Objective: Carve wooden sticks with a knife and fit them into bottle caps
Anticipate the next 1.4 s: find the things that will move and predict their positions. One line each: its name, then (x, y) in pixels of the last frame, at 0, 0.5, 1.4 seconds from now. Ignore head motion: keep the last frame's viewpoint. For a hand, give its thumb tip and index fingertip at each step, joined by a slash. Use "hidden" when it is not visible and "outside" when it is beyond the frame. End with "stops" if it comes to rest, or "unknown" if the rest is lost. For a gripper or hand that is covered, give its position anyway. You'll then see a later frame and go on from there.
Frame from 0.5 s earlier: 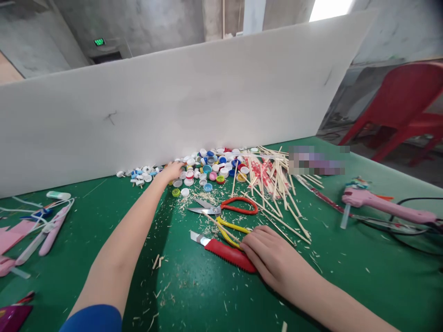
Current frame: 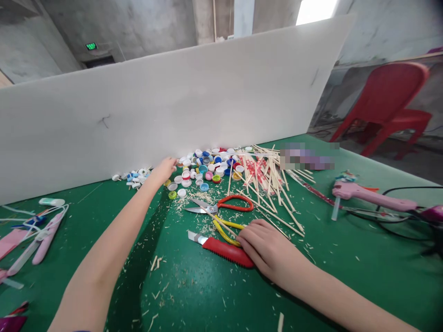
translucent white bottle cap: hidden (180, 255) (186, 272)
left hand: (182, 171)/(180, 164) (181, 257)/(180, 257) (188, 282)/(190, 268)
right hand: (241, 239)/(240, 248) (232, 254)/(236, 263) (237, 242)/(230, 236)

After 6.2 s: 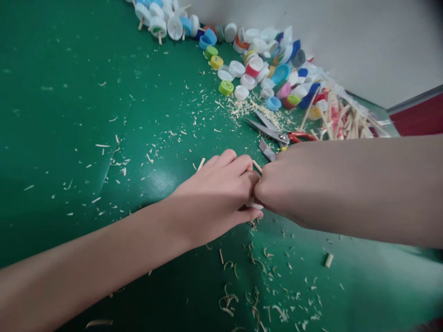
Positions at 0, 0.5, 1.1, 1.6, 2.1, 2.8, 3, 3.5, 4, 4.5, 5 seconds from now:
carved wooden stick: (258, 167) (258, 167) (258, 167) (267, 172) (289, 209) (306, 177) (303, 183) (287, 191) (298, 182) (288, 186) (282, 187)
translucent white bottle cap: (255, 204) (278, 250) (269, 198) (261, 192) (261, 190) (262, 178) (261, 177) (259, 186) (276, 175) (270, 180) (266, 184)
thin metal rod: hidden hidden (352, 171) (333, 170) stops
left hand: (256, 205)/(246, 197) (289, 250)/(271, 257) (280, 193)/(260, 200) (271, 205)/(263, 186) (265, 199)/(269, 182) (270, 188)/(265, 171) (271, 189)/(264, 172) (266, 200)/(268, 179) (277, 191)/(284, 163) (271, 186)/(276, 168) (265, 187)/(274, 172)

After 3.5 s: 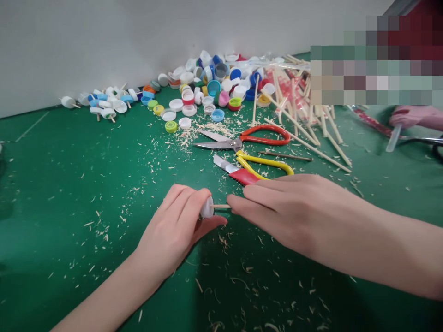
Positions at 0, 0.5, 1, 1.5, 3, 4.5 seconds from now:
carved wooden stick: (224, 207) (227, 196) (223, 202) (221, 203) (224, 209) (220, 237)
translucent white bottle cap: (207, 207) (204, 200) (206, 203) (207, 206) (215, 213) (214, 245)
left hand: (219, 217)/(212, 199) (210, 212)/(207, 187) (208, 208)/(209, 190) (208, 209)/(211, 192) (218, 216)/(220, 202) (216, 244)/(218, 244)
right hand: (254, 205)/(242, 211) (245, 198)/(239, 201) (246, 202)/(247, 214) (242, 206)/(246, 217) (228, 212)/(242, 223) (235, 239)/(237, 247)

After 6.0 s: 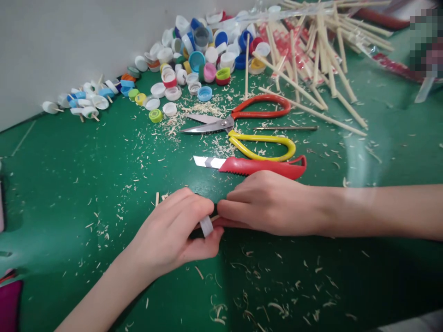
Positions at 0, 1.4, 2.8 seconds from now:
carved wooden stick: (215, 219) (216, 225) (195, 162)
translucent white bottle cap: (206, 225) (202, 238) (178, 189)
left hand: (214, 220)/(211, 219) (207, 225)/(210, 235) (185, 191)/(175, 177)
right hand: (222, 220)/(236, 221) (222, 224)/(237, 226) (276, 155)/(268, 133)

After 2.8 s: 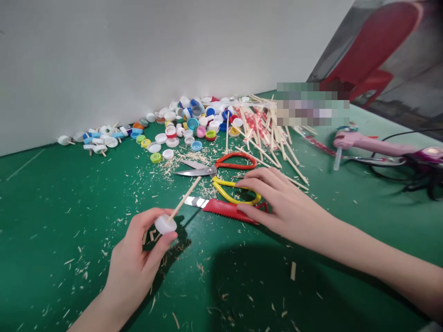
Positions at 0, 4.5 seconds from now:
carved wooden stick: (183, 201) (191, 192)
scissors with red and yellow handles: (213, 172) (219, 226)
left hand: (171, 227)/(165, 213) (145, 235)/(158, 240)
right hand: (242, 201)/(238, 183) (212, 273)/(218, 255)

